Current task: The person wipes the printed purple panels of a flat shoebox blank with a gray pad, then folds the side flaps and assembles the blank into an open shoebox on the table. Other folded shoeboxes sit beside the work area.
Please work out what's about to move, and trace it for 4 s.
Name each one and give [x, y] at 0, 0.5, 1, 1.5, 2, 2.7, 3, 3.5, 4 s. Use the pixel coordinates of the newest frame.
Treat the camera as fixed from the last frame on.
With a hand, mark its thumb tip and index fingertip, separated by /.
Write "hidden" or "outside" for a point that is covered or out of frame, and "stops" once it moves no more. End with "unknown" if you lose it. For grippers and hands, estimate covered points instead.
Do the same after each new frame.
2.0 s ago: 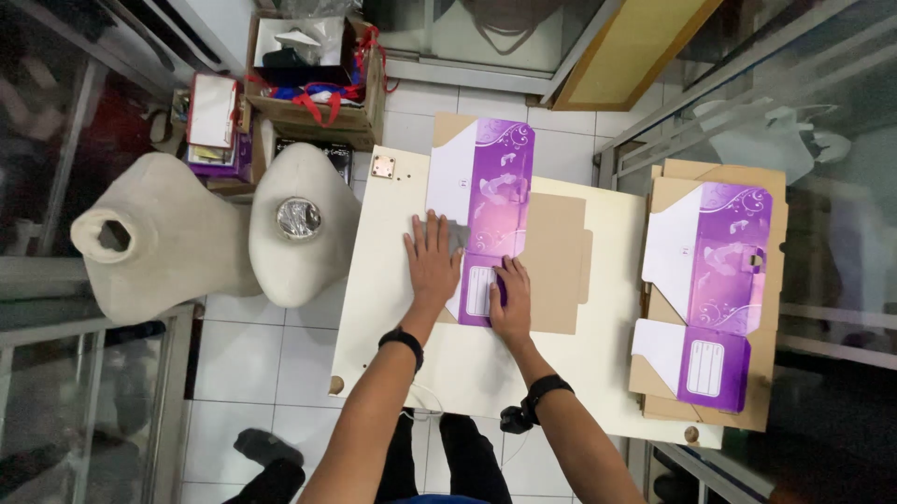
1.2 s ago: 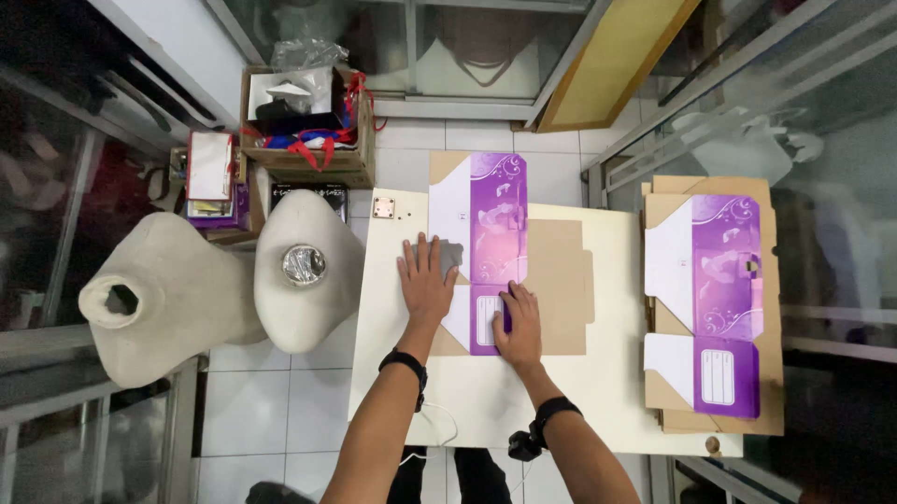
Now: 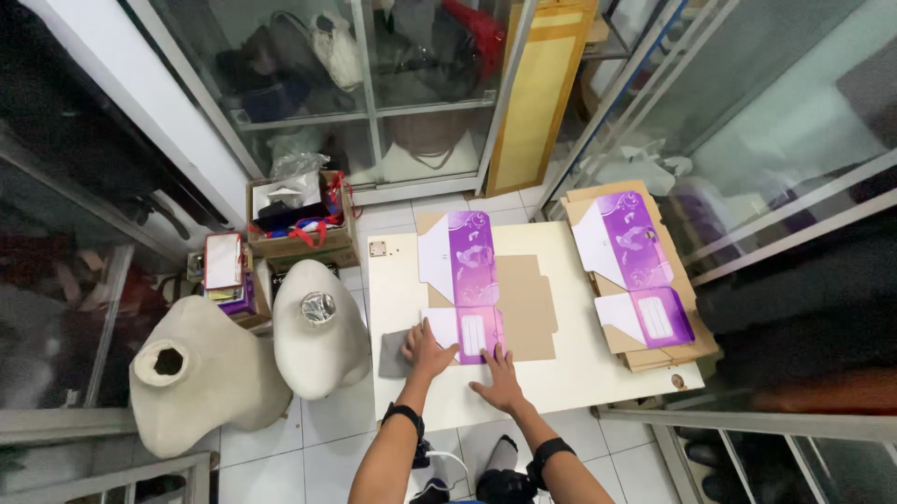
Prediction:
purple and white flat shoebox blank: [476, 287] [476, 288] [488, 293] [494, 272] [497, 290] stops
gray wiping pad: [395, 354] [395, 354] [395, 354] [395, 354] [395, 354] [398, 353] [399, 333] [432, 289] [457, 337]
left hand: [460, 348]/[425, 319] [451, 327]/[446, 307] [467, 335]/[459, 317] [504, 347]/[496, 319] [475, 382]/[462, 361] [420, 354]/[407, 325] [422, 329]/[399, 308] [447, 279]/[427, 263] [474, 326]/[458, 304]
right hand: [469, 387]/[483, 348] [465, 383]/[471, 339] [498, 356]/[494, 339] [553, 323]/[543, 311] [559, 369]/[566, 361] [511, 308]/[506, 301] [507, 304]/[506, 290] [500, 306]/[503, 283] [509, 302]/[506, 291]

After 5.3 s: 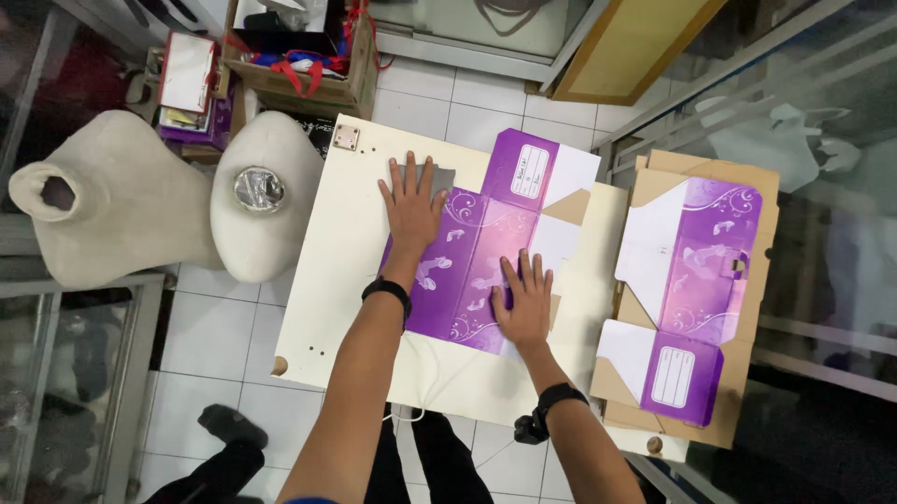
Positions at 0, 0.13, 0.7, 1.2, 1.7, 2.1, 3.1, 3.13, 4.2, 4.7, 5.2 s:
gray wiping pad: [433, 179] [468, 190] [415, 212] [408, 283] [501, 209] [413, 205] [471, 186] [460, 181] [419, 233] [426, 217] [428, 219]
left hand: [446, 191]/[430, 158] [471, 209]/[461, 172] [425, 229]/[412, 194] [419, 300]/[404, 265] [509, 224]/[506, 187] [425, 223]/[410, 187] [483, 200]/[471, 162] [471, 198]/[459, 160] [428, 252]/[409, 218] [433, 230]/[415, 193] [437, 231]/[420, 193]

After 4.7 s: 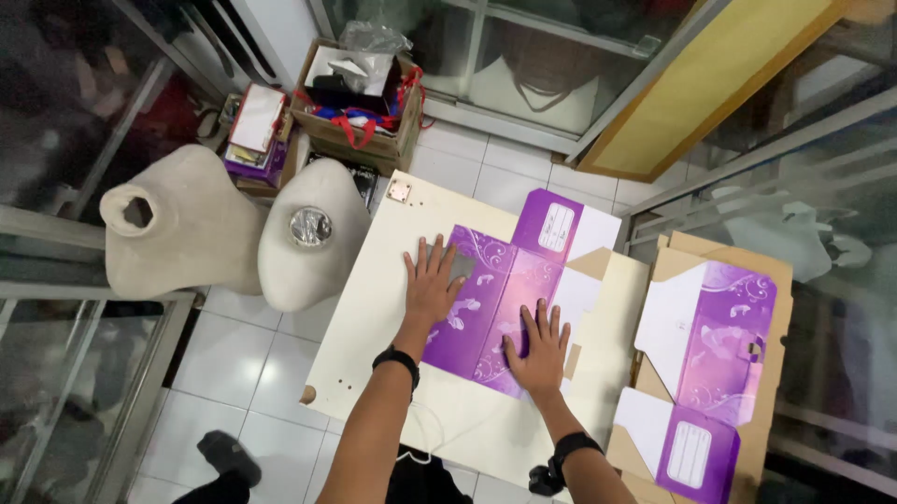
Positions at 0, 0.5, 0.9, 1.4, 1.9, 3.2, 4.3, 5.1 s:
gray wiping pad: [454, 265] [455, 265] [459, 254] [449, 260] [450, 256] [462, 354] [466, 226] [476, 326]
left hand: [462, 276]/[451, 241] [466, 277]/[455, 242] [469, 268]/[464, 232] [462, 280]/[461, 252] [464, 276]/[457, 239] [469, 381]/[466, 341] [477, 243]/[468, 209] [482, 352]/[492, 319]
right hand: [506, 340]/[524, 308] [506, 333]/[523, 303] [506, 337]/[522, 307] [507, 332]/[522, 304] [509, 334]/[523, 305] [515, 333]/[522, 309] [522, 324]/[526, 301] [519, 331]/[524, 308]

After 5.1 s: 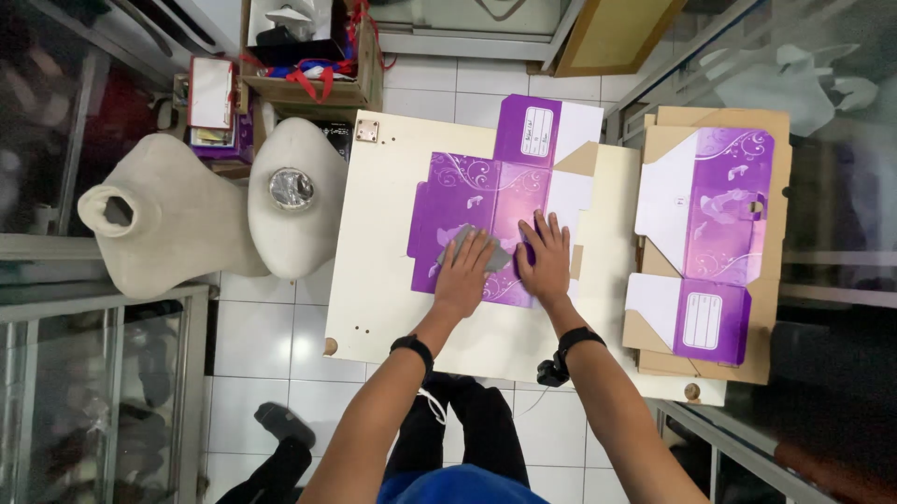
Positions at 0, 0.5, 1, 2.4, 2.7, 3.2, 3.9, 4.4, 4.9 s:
gray wiping pad: [478, 251] [485, 236] [501, 167] [472, 285] [473, 271] [487, 211] [492, 152] [429, 204] [434, 262]
left hand: [489, 274]/[492, 240] [499, 257]/[498, 221] [512, 185]/[505, 150] [483, 306]/[477, 272] [485, 290]/[479, 256] [502, 228]/[499, 194] [503, 167]/[498, 133] [444, 217]/[435, 184] [450, 281]/[439, 248]

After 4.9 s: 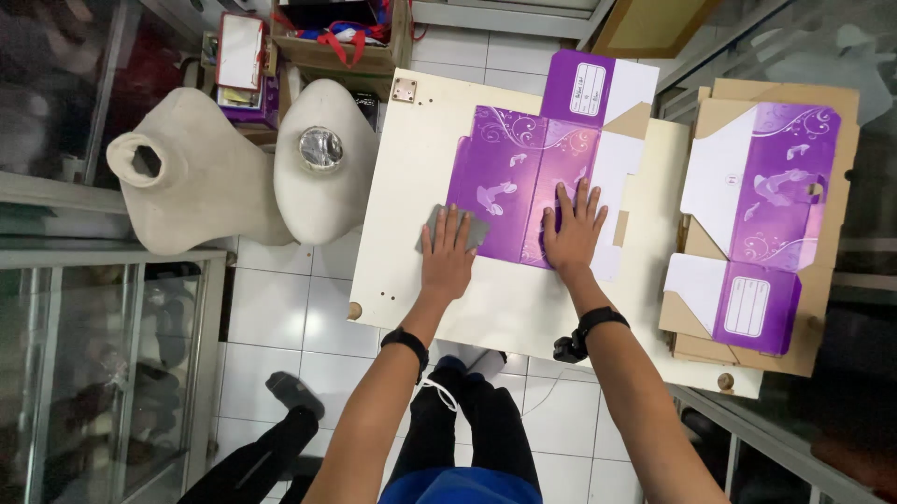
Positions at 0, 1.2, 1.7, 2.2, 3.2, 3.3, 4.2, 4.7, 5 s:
gray wiping pad: [458, 230] [539, 138] [494, 132] [461, 191] [551, 271] [555, 269] [523, 197] [530, 125] [521, 171]
left hand: [474, 250]/[465, 215] [551, 160]/[551, 122] [510, 153]/[507, 116] [479, 208]/[469, 173] [545, 271]/[545, 255] [538, 273]/[535, 264] [508, 210]/[510, 179] stops
right hand: [547, 212]/[561, 186] [553, 214]/[557, 190] [552, 215]/[555, 192] [554, 214]/[558, 191] [544, 289]/[564, 261] [547, 285]/[564, 259] [524, 189]/[533, 162] [531, 123]/[548, 92] [526, 164]/[532, 136]

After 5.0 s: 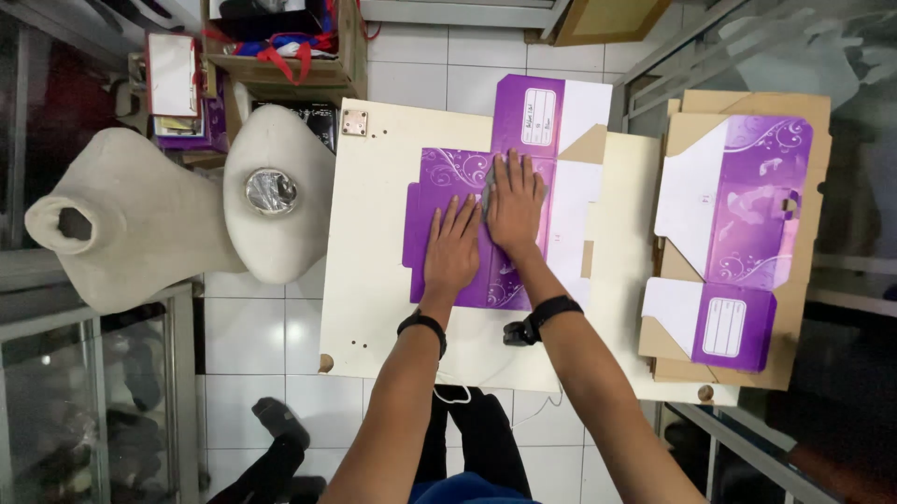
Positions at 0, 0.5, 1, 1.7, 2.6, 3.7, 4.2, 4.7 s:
gray wiping pad: [491, 193] [488, 280] [558, 286] [559, 279] [492, 162] [502, 164] [514, 248] [511, 210]
left hand: [473, 236]/[477, 204] [477, 235]/[478, 204] [481, 237]/[482, 207] [477, 237]/[480, 207] [472, 234]/[472, 201] [479, 239]/[476, 199] [485, 226]/[478, 191] [488, 217]/[484, 185]
right hand: [495, 185]/[500, 154] [490, 282]/[496, 251] [556, 279]/[571, 253] [558, 279]/[569, 251] [494, 162]/[500, 130] [499, 169]/[502, 139] [510, 258]/[514, 226] [504, 220]/[507, 187]

